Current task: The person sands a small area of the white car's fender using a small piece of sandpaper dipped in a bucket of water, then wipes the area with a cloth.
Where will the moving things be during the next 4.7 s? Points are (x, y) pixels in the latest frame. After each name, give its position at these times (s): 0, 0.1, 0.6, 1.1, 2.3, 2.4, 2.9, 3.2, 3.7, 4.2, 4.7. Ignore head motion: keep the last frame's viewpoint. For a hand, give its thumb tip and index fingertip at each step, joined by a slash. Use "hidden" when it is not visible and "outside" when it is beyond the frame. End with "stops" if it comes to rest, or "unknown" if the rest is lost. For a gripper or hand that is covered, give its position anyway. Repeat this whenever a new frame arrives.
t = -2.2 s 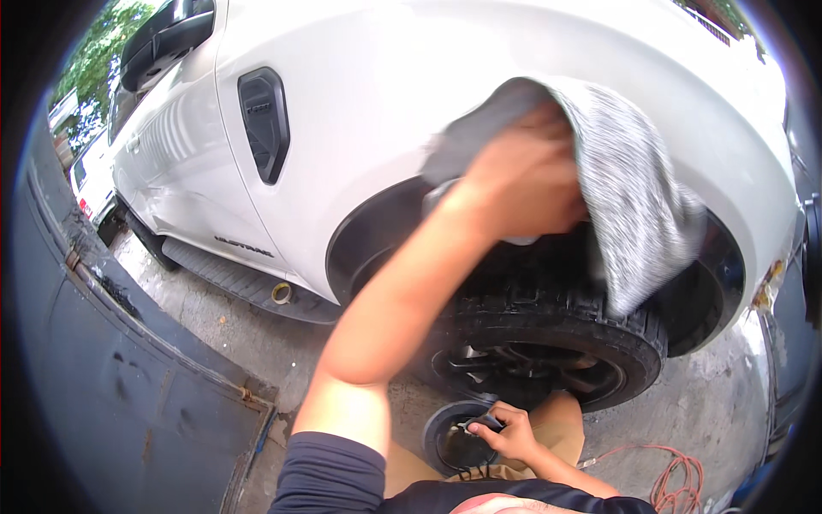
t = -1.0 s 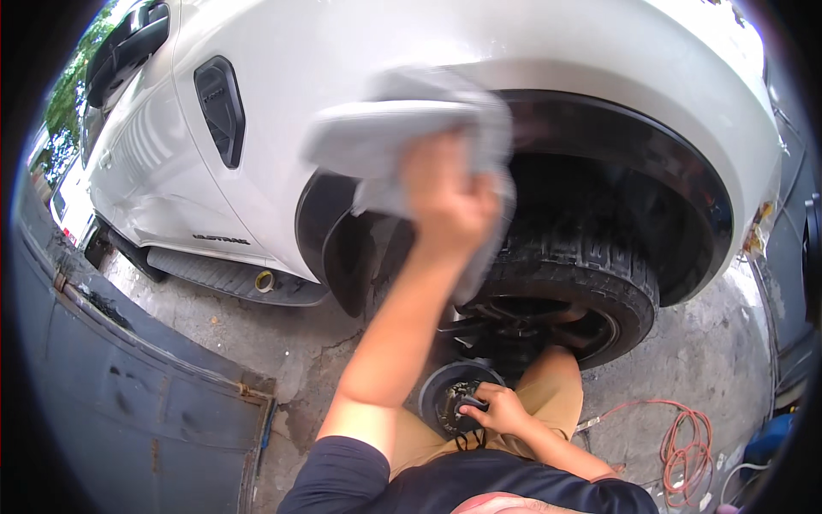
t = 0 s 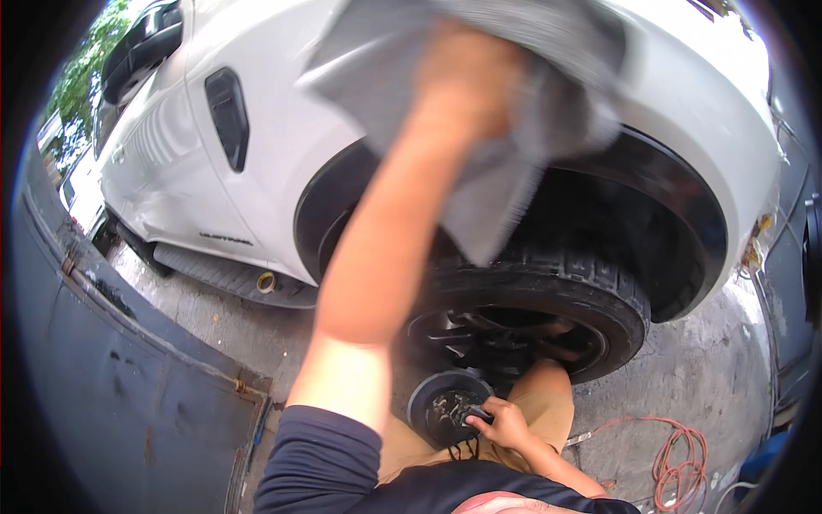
grey microfiber cloth: (501, 116) (531, 117) (313, 450) (368, 465) (401, 453) stops
small dark piece of sandpaper: (478, 415) (475, 414) (469, 425) (454, 412) (449, 398) (452, 391) (446, 396) (449, 402) (448, 410) (353, 100) (379, 56)
left hand: (510, 93)/(500, 61) (588, 174)/(581, 156) (383, 445)/(369, 430) (364, 471)/(349, 461) (442, 401)/(445, 405) (441, 398)/(448, 400) (434, 404)/(432, 392) (435, 397)/(435, 395) (441, 404)/(438, 398) (450, 385)/(449, 385) (466, 401)/(460, 400)
right hand: (469, 421)/(482, 416) (469, 418)/(477, 412) (477, 435)/(470, 430) (462, 412)/(453, 403) (456, 395)/(467, 398) (460, 395)/(466, 387) (463, 396)/(458, 387) (462, 393)/(464, 390) (457, 411)/(451, 397) (370, 131)/(324, 80) (396, 93)/(361, 52)

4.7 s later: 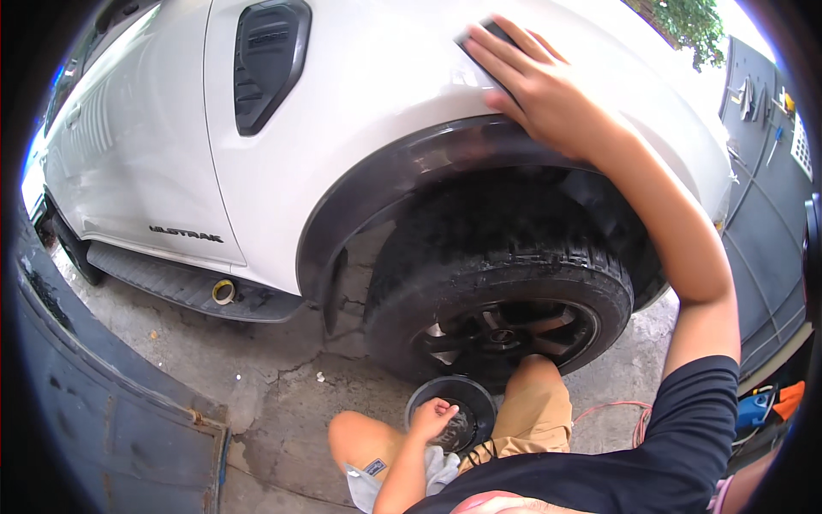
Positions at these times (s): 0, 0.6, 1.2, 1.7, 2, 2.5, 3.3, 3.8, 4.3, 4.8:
small dark piece of sandpaper: (491, 51) (495, 51) (466, 26) (534, 54) (545, 59) (540, 34) (466, 33) (512, 4) (489, 65) (549, 48)
right hand: (492, 90)/(473, 41) (499, 105)/(473, 62) (476, 83)/(453, 39) (517, 84)/(502, 34) (522, 89)/(514, 41) (527, 72)/(524, 28) (472, 52)/(470, 13) (480, 57)/(478, 19) (497, 97)/(484, 54) (533, 107)/(526, 58)

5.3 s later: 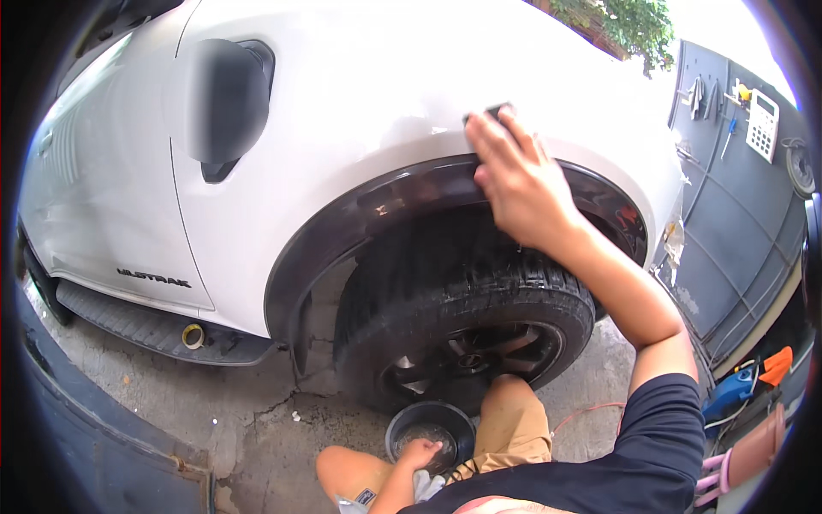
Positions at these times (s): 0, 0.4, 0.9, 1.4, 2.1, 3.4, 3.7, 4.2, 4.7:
grey microfiber cloth: (424, 488) (424, 488) (424, 488) (424, 488) (424, 488) (285, 330) (375, 126) (524, 203) (400, 190)
small dark piece of sandpaper: (492, 120) (445, 102) (447, 54) (423, 50) (438, 91) (439, 399) (442, 421) (418, 435) (420, 448)
left hand: (443, 443)/(434, 448) (442, 437)/(433, 443) (445, 441)/(436, 448) (443, 438)/(435, 445) (441, 441)/(433, 447) (222, 343)/(201, 313) (374, 62)/(346, 11) (570, 158)/(579, 120) (370, 73)/(350, 68)
right hand: (485, 167)/(481, 122) (450, 152)/(438, 107) (441, 115)/(427, 72) (416, 107)/(406, 61) (444, 135)/(438, 86) (449, 417)/(432, 395) (450, 430)/(435, 417) (426, 428)/(413, 424) (418, 449)/(413, 444)

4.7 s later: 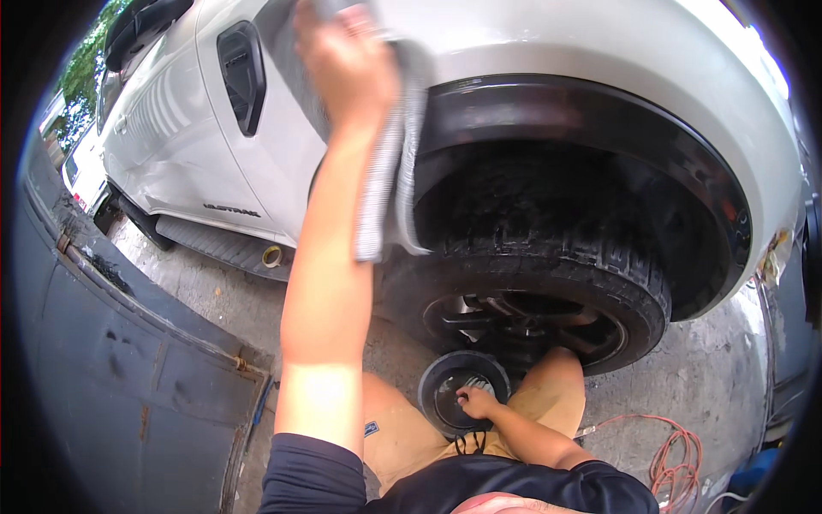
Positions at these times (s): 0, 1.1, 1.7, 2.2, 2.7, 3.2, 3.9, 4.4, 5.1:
grey microfiber cloth: (392, 135) (452, 444) (440, 449) (429, 482) (423, 483) (426, 478) (410, 446) stops
small dark piece of sandpaper: (461, 400) hidden hidden (463, 400) (472, 407) (475, 410) (455, 384) (438, 231) outside
left hand: (343, 22)/(333, 21) (477, 6)/outside (436, 449)/(445, 413) (428, 501)/(424, 485) (422, 513)/(421, 496) (423, 506)/(419, 490) (447, 393)/(438, 379) (448, 369)/(451, 374) (460, 374)/(460, 379)
right hand: (457, 400)/(457, 393) (440, 436)/(425, 446) (443, 420)/(427, 423) (471, 390)/(469, 384) (478, 405)/(478, 397) (485, 401)/(483, 397) (458, 387)/(461, 374) (454, 240)/(454, 236) outside

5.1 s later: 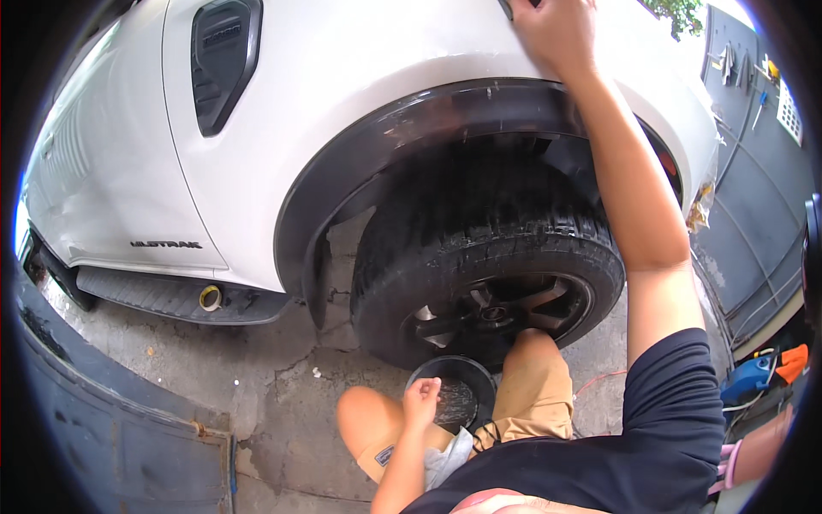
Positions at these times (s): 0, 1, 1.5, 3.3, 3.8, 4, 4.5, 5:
small dark piece of sandpaper: (509, 8) outside (406, 8) (451, 36) (486, 53) (495, 32) outside outside
right hand: outside outside outside (468, 17)/(468, 14) (498, 32)/(506, 28) (500, 17)/(508, 10) outside outside

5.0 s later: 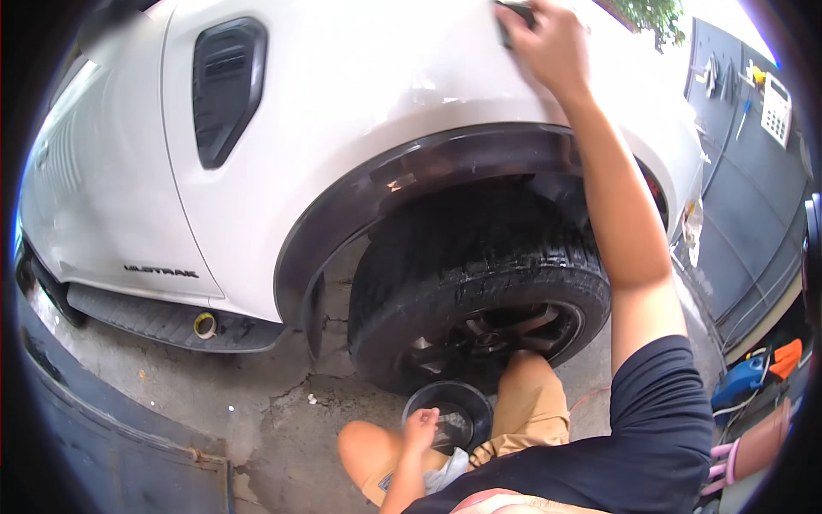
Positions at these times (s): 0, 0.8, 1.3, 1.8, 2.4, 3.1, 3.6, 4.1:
small dark piece of sandpaper: (512, 18) (437, 9) (527, 32) (446, 21) (410, 20) (408, 63) (452, 81) (520, 61)
left hand: (438, 412)/(437, 418) (431, 414)/(430, 420) (430, 414)/(430, 421) (429, 413)/(429, 420) (425, 415)/(426, 423) stops
right hand: (495, 5)/(504, 10) (453, 1)/(476, 8) (500, 15)/(512, 30) (457, 15)/(475, 24) (433, 18)/(449, 24) (440, 59)/(456, 64) (469, 78)/(480, 82) (477, 67)/(491, 74)

